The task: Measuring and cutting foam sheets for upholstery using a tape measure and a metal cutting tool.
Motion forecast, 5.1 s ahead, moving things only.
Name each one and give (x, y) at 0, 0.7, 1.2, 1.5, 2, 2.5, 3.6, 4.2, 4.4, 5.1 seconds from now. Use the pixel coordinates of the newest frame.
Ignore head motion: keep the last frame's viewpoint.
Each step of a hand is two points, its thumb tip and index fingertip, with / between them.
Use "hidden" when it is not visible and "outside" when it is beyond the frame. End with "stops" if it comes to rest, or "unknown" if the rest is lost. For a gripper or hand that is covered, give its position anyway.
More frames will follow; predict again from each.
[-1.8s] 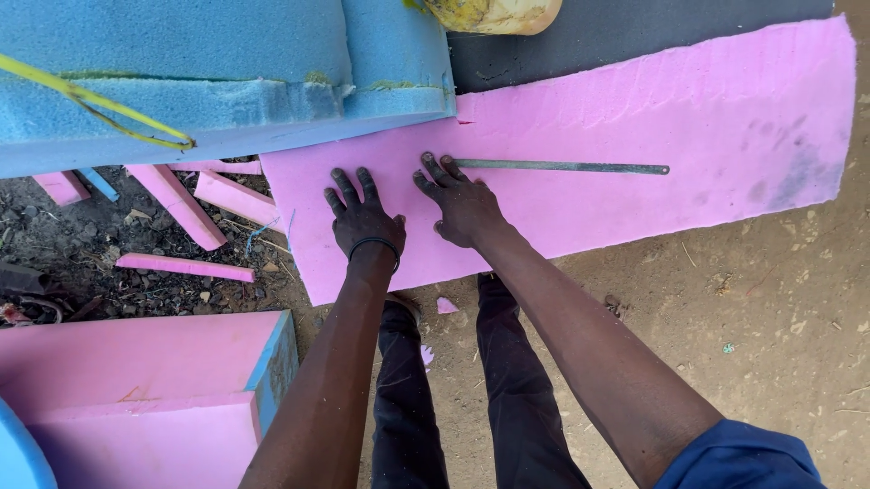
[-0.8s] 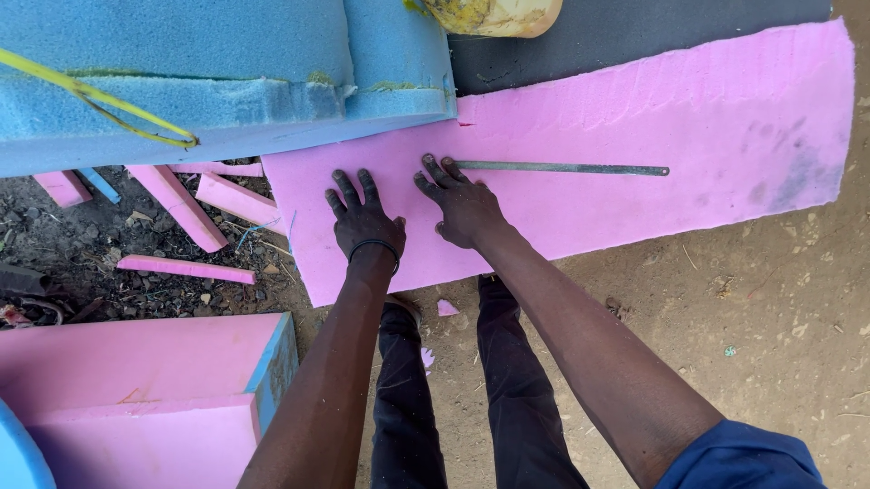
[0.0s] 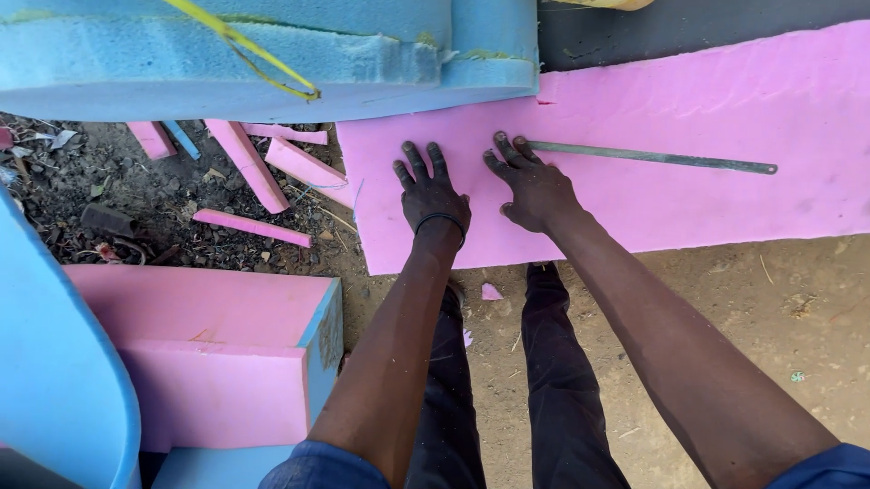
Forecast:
metal hacksaw blade: (651, 158) (651, 158) (651, 158) (651, 158) (651, 158) (651, 158) (651, 158) (651, 158) (624, 143) (614, 136)
left hand: (465, 200)/(432, 148) (468, 200)/(432, 147) (460, 204)/(422, 150) (426, 240)/(385, 190) (431, 248)/(388, 190) (430, 218)/(400, 191) (329, 311)/(327, 318) (371, 331)/(368, 332) (396, 336)/(392, 333) (400, 296)/(394, 286)
right hand: (503, 209)/(485, 157) (503, 208)/(486, 156) (504, 214)/(484, 160) (510, 215)/(491, 162) (464, 254)/(448, 200) (461, 273)/(436, 216) (429, 230)/(449, 218) (602, 176)/(625, 132) (606, 172)/(623, 131) (598, 171)/(596, 161)

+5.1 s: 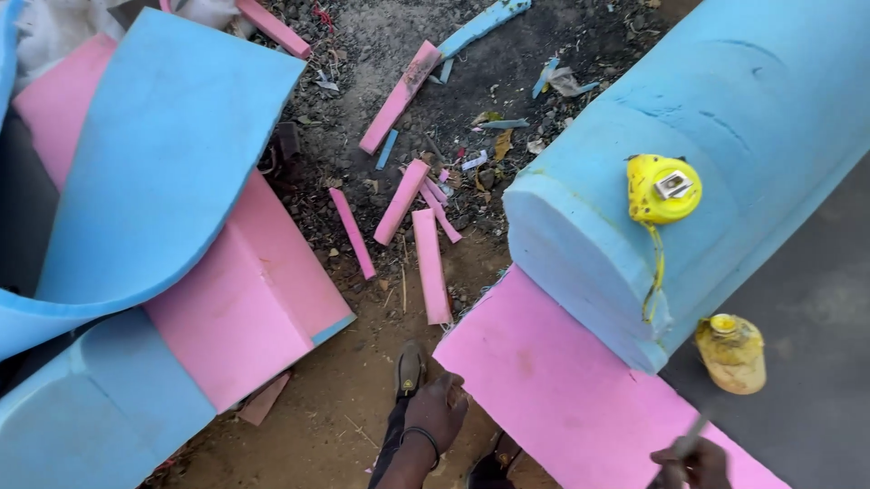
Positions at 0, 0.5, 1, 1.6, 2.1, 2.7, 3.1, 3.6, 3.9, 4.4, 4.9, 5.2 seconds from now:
metal hacksaw blade: (684, 446) (714, 144) (524, 357) (434, 340) (515, 252) (505, 305) (528, 299) (520, 294) (517, 293) (521, 294) (521, 294) (474, 287)
yellow tape measure: (663, 189) (669, 193) (482, 368) (387, 350) (376, 382) (413, 379) (424, 388) (424, 393) (431, 387) (432, 389) (432, 388) (425, 377)
left hand: (465, 398)/(462, 387) (495, 327)/(495, 319) (452, 342)/(484, 334) (399, 333)/(408, 338) (398, 368)/(401, 371) (431, 365)/(434, 374) (436, 365)/(439, 372) (448, 376)/(454, 371) (456, 368)/(462, 368) (447, 371)/(456, 369) (445, 364)/(451, 370) (424, 349)/(431, 355)
right hand: (668, 457)/(667, 450) (640, 186)/(702, 157) (463, 385)/(508, 363) (407, 330)/(415, 331) (503, 252)/(512, 249) (476, 296)/(474, 286) (501, 297)/(499, 293) (492, 297)/(492, 294) (487, 295)/(489, 293) (483, 292)/(493, 298) (483, 292)/(491, 296) (450, 281)/(452, 262)

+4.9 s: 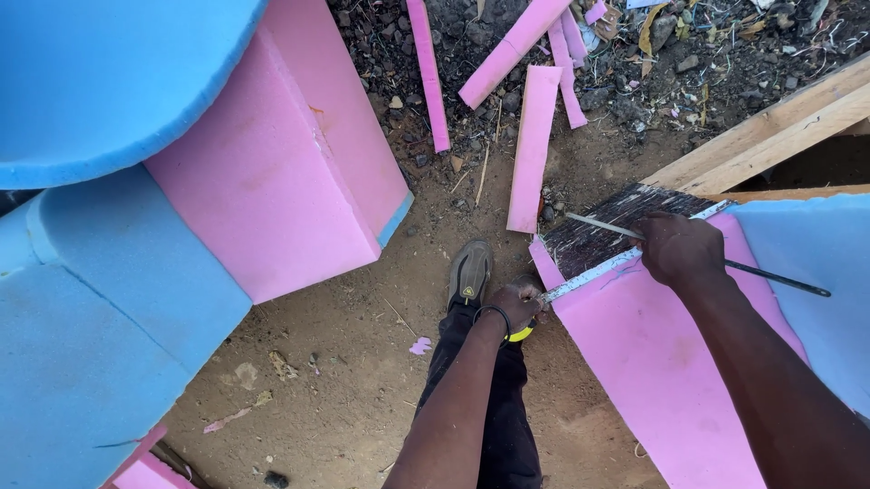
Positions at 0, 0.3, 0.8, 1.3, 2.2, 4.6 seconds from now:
metal hacksaw blade: (697, 254) (678, 255) (605, 250) (535, 245) (684, 134) (602, 246)
yellow tape measure: (519, 330) (518, 319) (371, 311) outside outside (644, 409)
large thin blue foam sheet: (109, 75) (109, 75) (109, 75) outside (95, 45) (95, 45)
left hand: (540, 303)/(544, 310) (525, 286)/(532, 295) (361, 250)/(368, 261) outside (442, 462)/(471, 479) (634, 347)/(698, 402)
right hand: (637, 234)/(640, 238) (636, 232)/(645, 200) unknown

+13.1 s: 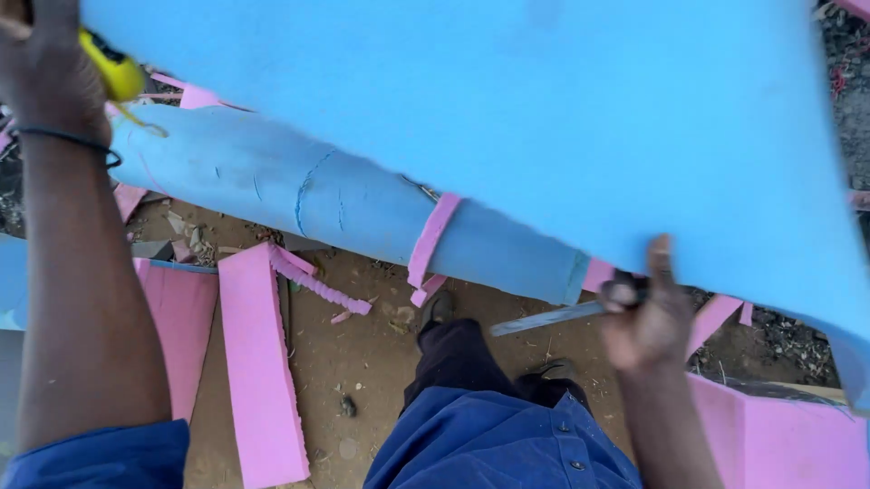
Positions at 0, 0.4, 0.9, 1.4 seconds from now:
metal hacksaw blade: (571, 314) (368, 294) (485, 313) (566, 246)
yellow tape measure: (111, 68) (114, 220) (234, 253) (320, 156)
large thin blue foam sheet: (503, 115) (357, 135) (343, 142) (397, 104)
left hand: outside/(56, 7) (91, 159)/(99, 195) (201, 209)/(233, 214) (322, 102)/(338, 129)
right hand: (658, 243)/(644, 253) (397, 234)/(390, 247) (518, 277)/(506, 283) (537, 224)/(561, 248)

